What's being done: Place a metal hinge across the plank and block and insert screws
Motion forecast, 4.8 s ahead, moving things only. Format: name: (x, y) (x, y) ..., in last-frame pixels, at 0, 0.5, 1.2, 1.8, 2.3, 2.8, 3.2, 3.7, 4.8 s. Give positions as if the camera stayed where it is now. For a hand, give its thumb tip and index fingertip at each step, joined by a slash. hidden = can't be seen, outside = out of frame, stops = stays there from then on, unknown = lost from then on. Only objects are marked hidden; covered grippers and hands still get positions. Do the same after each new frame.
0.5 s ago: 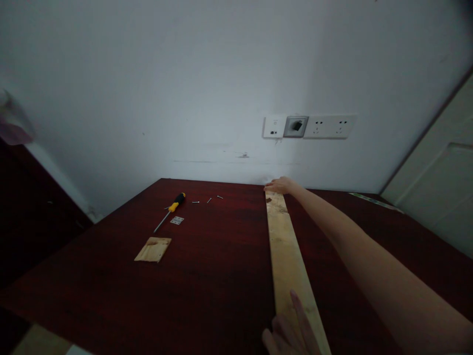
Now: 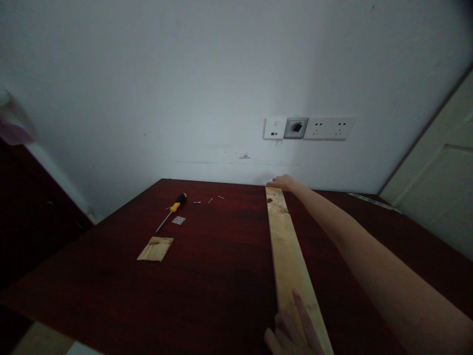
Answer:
long wooden plank: (287, 251) (287, 256) (287, 260) (285, 263) (282, 264) (275, 252) stops
small wooden block: (156, 248) (156, 248) (156, 248) (156, 248) (156, 248) (156, 248) (156, 248) (156, 248) (172, 238)
right hand: (277, 186)/(269, 186) (277, 196)/(278, 192) (265, 214)/(282, 198) (266, 216)/(281, 197) (262, 212)/(277, 196) unknown

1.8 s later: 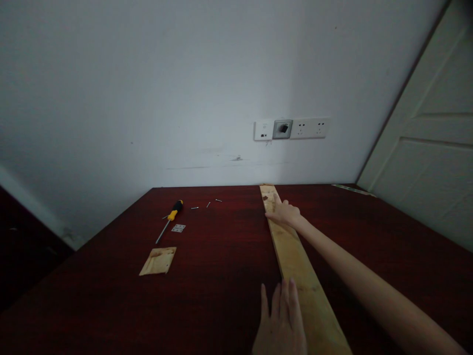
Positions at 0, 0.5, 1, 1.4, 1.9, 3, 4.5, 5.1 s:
long wooden plank: (291, 253) (290, 254) (283, 243) (283, 243) (283, 243) (283, 243) (288, 251) (289, 253)
small wooden block: (158, 260) (158, 260) (158, 260) (158, 260) (158, 260) (175, 247) (257, 232) (258, 231)
left hand: (287, 318)/(294, 284) (294, 318)/(289, 273) (243, 203)/(247, 199) (174, 244)/(179, 229) (140, 288)/(155, 248) (162, 260)/(169, 241) (251, 243)/(248, 226) (252, 242)/(248, 225)

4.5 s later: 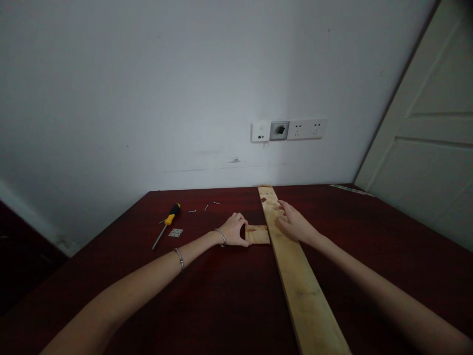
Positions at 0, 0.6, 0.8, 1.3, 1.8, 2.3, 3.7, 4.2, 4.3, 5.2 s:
long wooden plank: (289, 254) (289, 256) (287, 255) (283, 255) stops
left hand: (250, 247)/(248, 229) (251, 246)/(248, 228) (250, 245)/(247, 228) (248, 245)/(246, 227) (247, 247)/(245, 229) (245, 241)/(243, 217) (250, 248)/(251, 222) (250, 249)/(250, 223) (254, 252)/(252, 230) (289, 351)/(274, 306)
right hand: (278, 218)/(276, 202) (279, 221)/(283, 213) (277, 222)/(280, 214) (275, 223)/(278, 217) (274, 224)/(277, 220) (273, 223)/(278, 208) (272, 226)/(274, 211) (273, 227)/(273, 210) (272, 227)/(274, 209) (271, 213)/(268, 201)

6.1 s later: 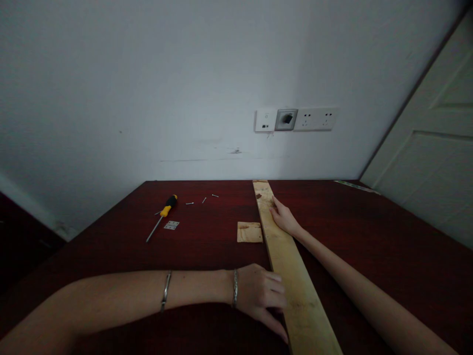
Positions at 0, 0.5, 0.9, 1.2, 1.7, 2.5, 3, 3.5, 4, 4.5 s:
long wooden plank: (282, 249) (283, 250) (284, 250) (283, 250) (283, 250) (273, 235) stops
left hand: (288, 352)/(275, 308) (248, 243)/(249, 216) (252, 246)/(253, 220) (251, 245)/(252, 219) (251, 246)/(253, 220) (210, 188)/(211, 188) (189, 187)/(190, 187) (162, 215)/(165, 215) (142, 224)/(145, 226) (137, 215)/(142, 218)
right hand: (271, 208)/(269, 197) (271, 208)/(270, 196) (271, 208)/(269, 196) (271, 208)/(269, 196) (271, 208)/(269, 196) (284, 205)/(283, 198) (289, 214)/(285, 203) (209, 221)/(207, 219) (177, 228)/(178, 221) (173, 233)/(176, 223)

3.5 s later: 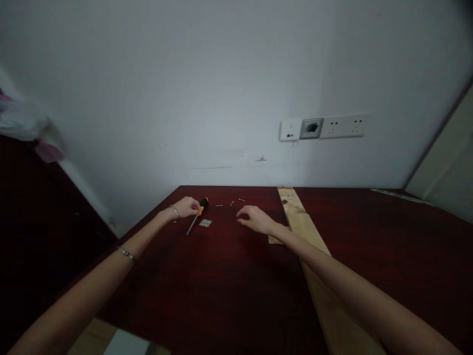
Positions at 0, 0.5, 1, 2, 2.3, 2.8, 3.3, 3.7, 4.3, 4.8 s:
metal hinge: (205, 223) (205, 223) (205, 223) (205, 223) (205, 224) (204, 224) (204, 224) (205, 223) (220, 199) (282, 177)
left hand: (199, 213)/(201, 213) (183, 219)/(185, 221) (179, 211)/(182, 214) (198, 222)/(199, 226) (199, 218)/(199, 222) (178, 202)/(183, 212) (172, 204)/(177, 214) (173, 203)/(178, 213) (202, 181)/(207, 186) (273, 183)/(274, 184)
right hand: (240, 220)/(237, 218) (210, 225)/(210, 220) (206, 229)/(208, 221) (214, 223)/(213, 224) (208, 227)/(208, 221) (206, 227)/(204, 220) (207, 225)/(204, 222) (206, 224)/(206, 225) (222, 201)/(222, 202) (283, 180)/(282, 181)

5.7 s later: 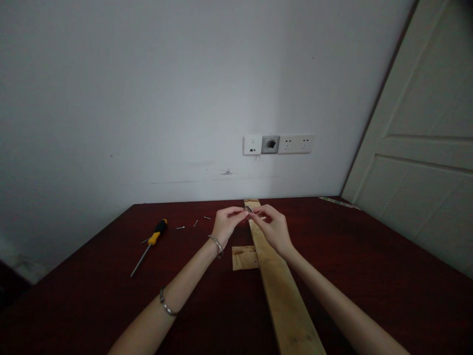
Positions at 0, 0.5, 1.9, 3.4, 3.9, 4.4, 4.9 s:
metal hinge: (248, 210) (243, 215) (247, 214) (244, 213) (242, 207) (244, 216) (241, 220)
left hand: (249, 212)/(248, 211) (244, 213)/(243, 213) (247, 214)/(245, 214) (247, 216)/(243, 216) (246, 214)/(240, 204) (246, 217)/(239, 209) (244, 218)/(236, 214)
right hand: (252, 214)/(250, 213) (253, 214)/(247, 211) (249, 217)/(251, 213) (246, 220)/(245, 215) (247, 219)/(245, 209) (246, 230)/(239, 207) (243, 233)/(237, 211)

